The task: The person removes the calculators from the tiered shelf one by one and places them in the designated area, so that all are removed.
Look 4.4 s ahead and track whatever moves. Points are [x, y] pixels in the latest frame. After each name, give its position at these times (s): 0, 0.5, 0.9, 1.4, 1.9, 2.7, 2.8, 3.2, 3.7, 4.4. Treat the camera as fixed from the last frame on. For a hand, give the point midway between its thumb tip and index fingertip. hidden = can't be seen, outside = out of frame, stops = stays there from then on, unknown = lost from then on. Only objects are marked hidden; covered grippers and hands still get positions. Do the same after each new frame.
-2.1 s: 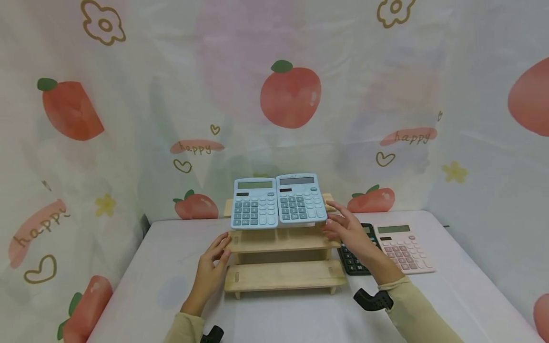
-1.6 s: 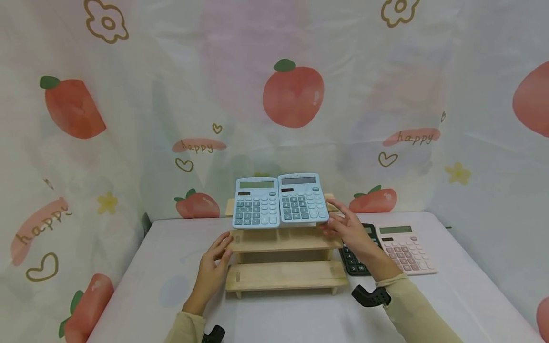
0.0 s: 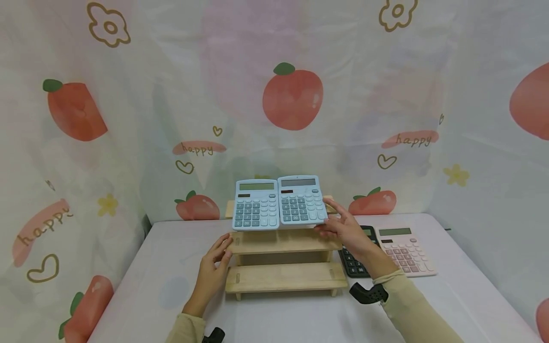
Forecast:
light blue calculator: [302, 200] [302, 200] [302, 199] [303, 198] [306, 199] [313, 206] [313, 207] [317, 212] [322, 219] [327, 236]
right hand: [333, 208] [334, 208] [334, 208] [336, 207] [339, 209] [348, 215] [348, 216] [352, 221] [357, 229] [365, 246]

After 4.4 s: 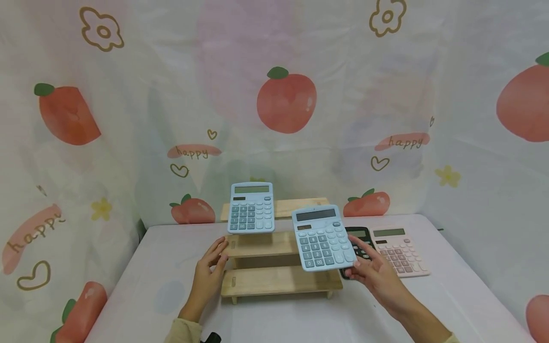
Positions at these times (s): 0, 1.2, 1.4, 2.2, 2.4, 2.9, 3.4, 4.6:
light blue calculator: [323, 237] [354, 260] [357, 263] [378, 280] [380, 283] [377, 292] [376, 294] [379, 297]
right hand: [359, 247] [391, 270] [397, 273] [418, 295] [420, 299] [417, 307] stops

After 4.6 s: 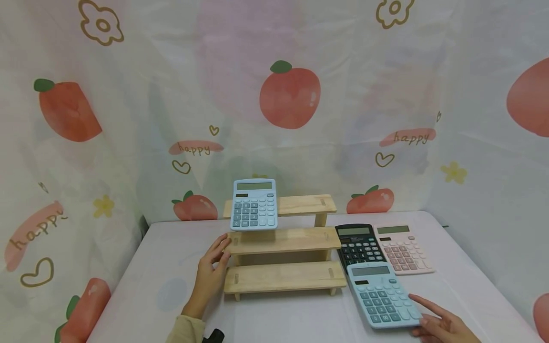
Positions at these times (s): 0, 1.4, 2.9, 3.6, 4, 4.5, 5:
right hand: [420, 305] [420, 310] [419, 287] [393, 269] [374, 261] [353, 254] [341, 245]

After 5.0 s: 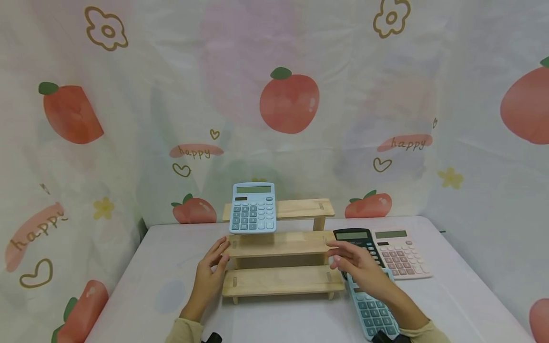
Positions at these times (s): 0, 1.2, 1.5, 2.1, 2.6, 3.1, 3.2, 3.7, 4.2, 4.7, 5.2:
light blue calculator: [253, 208] [253, 208] [253, 208] [253, 208] [253, 208] [253, 208] [253, 208] [255, 209] [255, 209] [260, 213] [270, 218]
right hand: [338, 249] [306, 238] [299, 234] [290, 225] [283, 221] [283, 220] [283, 220] [285, 221] [285, 221] [292, 223] [304, 228]

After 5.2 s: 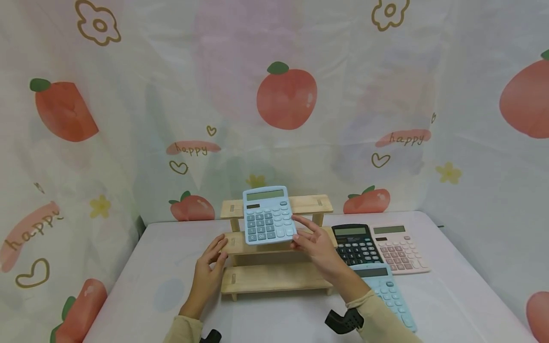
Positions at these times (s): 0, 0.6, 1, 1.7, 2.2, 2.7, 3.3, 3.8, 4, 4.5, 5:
light blue calculator: [269, 215] [280, 222] [288, 231] [299, 244] [304, 247] [310, 250] [317, 253] [326, 257] [330, 260] [342, 261] [356, 264]
right hand: [302, 225] [315, 234] [322, 242] [335, 256] [342, 259] [348, 261] [354, 265] [365, 270] [369, 273] [380, 276] [394, 278]

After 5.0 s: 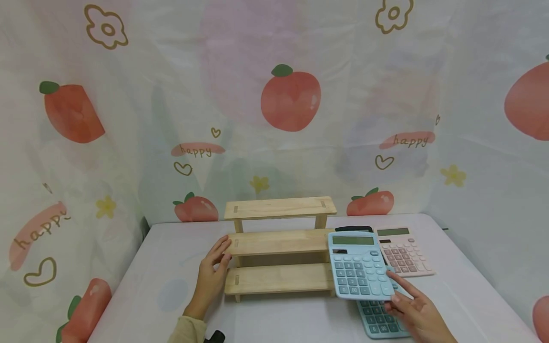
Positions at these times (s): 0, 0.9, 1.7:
light blue calculator: [359, 266] [379, 267] [399, 270]
right hand: [398, 280] [420, 283] [440, 285]

